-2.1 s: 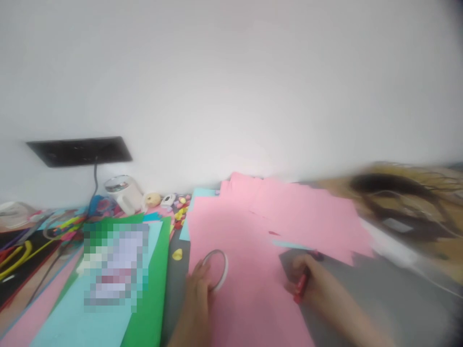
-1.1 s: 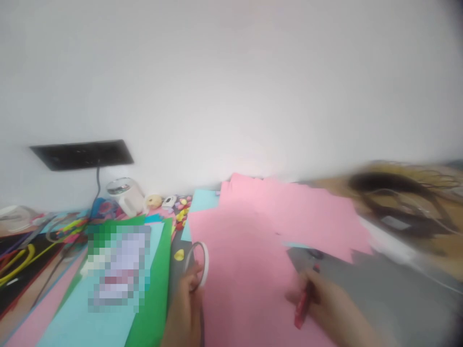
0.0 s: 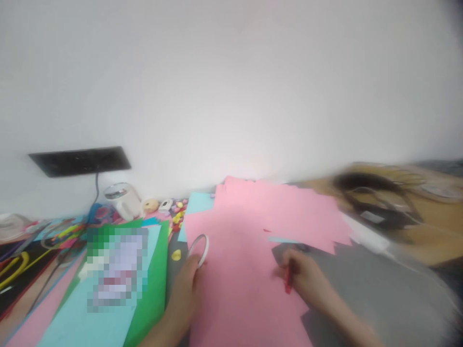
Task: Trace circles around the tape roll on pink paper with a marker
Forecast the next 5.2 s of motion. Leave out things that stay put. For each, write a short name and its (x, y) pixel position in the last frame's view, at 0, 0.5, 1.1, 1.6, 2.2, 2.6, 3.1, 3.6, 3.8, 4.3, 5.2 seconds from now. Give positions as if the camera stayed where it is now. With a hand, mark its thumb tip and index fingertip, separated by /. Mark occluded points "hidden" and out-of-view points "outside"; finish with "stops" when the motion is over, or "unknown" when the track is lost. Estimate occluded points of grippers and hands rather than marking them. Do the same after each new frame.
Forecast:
thin white tape roll: (198, 253) (202, 260) (200, 258) (194, 256) (215, 243) (212, 242) stops
red and black marker: (289, 274) (291, 283) (269, 253) (278, 247) (273, 246) (226, 243) (227, 238) stops
left hand: (206, 264)/(209, 256) (199, 273)/(201, 260) (200, 274)/(201, 262) (201, 275)/(206, 268) (208, 259)/(218, 254) (204, 257)/(210, 252) (210, 263)/(217, 252) (211, 257)/(216, 250) (211, 256)/(217, 248) (213, 258)/(219, 247) (213, 253)/(220, 240)
right hand: (278, 269)/(289, 270) (281, 280)/(288, 278) (272, 261)/(265, 255) (273, 251)/(272, 250) (270, 249)/(264, 246) (226, 255)/(217, 240) (223, 250)/(221, 240) (231, 249)/(217, 234) (230, 249)/(221, 241) (227, 249)/(225, 244) (228, 248)/(220, 240)

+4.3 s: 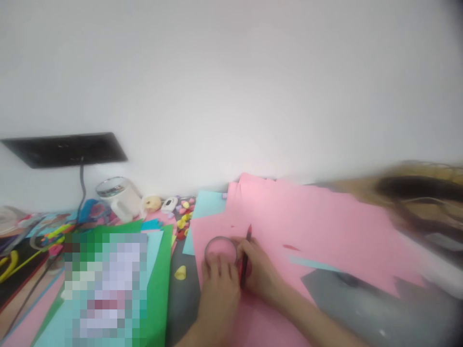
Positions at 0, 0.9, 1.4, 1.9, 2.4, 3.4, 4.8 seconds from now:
red and black marker: (246, 255) (245, 255) (246, 255) (246, 219) (241, 219) (269, 247) (256, 320)
left hand: (225, 277)/(231, 261) (225, 271)/(233, 252) (219, 260)/(227, 252) (219, 261)/(229, 252) (218, 263)/(227, 246) (221, 267)/(229, 245) (221, 271)/(231, 242)
right hand: (242, 269)/(241, 264) (244, 267)/(235, 258) (238, 258)/(241, 256) (235, 217)/(231, 232) (229, 220)/(228, 233) (252, 247)/(251, 255) (249, 320)/(231, 304)

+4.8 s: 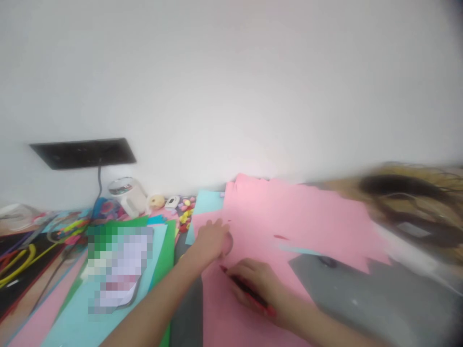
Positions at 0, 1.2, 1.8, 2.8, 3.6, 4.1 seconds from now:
red and black marker: (247, 290) (249, 290) (219, 290) (217, 203) (194, 222) (219, 206)
left hand: (219, 258)/(228, 233) (220, 258)/(228, 230) (218, 246)/(229, 228) (231, 251)/(232, 238) (217, 254)/(223, 241) (224, 249)/(229, 238)
right hand: (242, 290)/(227, 279) (267, 309)/(231, 276) (227, 292)/(209, 267) (214, 211)/(214, 207) (197, 230)/(197, 225) (218, 213)/(220, 210)

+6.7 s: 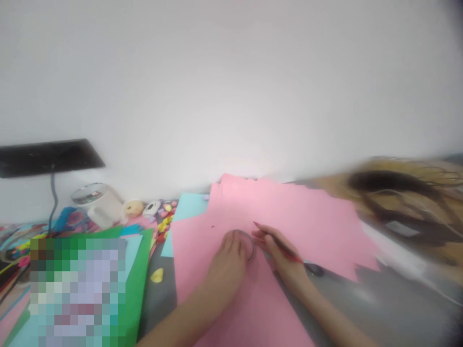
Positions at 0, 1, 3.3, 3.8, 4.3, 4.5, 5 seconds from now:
red and black marker: (278, 243) (255, 212) hidden (373, 319) (284, 247) stops
left hand: (236, 258)/(245, 244) (233, 261)/(246, 259) (234, 259)/(245, 250) stops
right hand: (267, 236)/(259, 229) (246, 213)/(247, 225) unknown

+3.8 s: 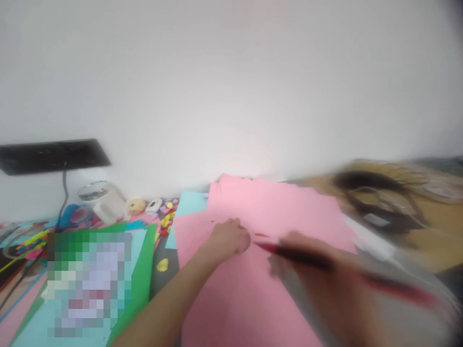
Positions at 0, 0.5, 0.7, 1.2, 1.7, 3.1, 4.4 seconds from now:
red and black marker: (336, 268) (277, 236) (277, 237) (275, 235) (274, 263) (277, 272) (271, 275)
right hand: (289, 239)/(271, 241) (263, 231)/(260, 235) (264, 234)/(259, 235) (263, 232)/(258, 239) (261, 259)/(255, 262) (263, 266)/(250, 262) (259, 268)/(248, 262)

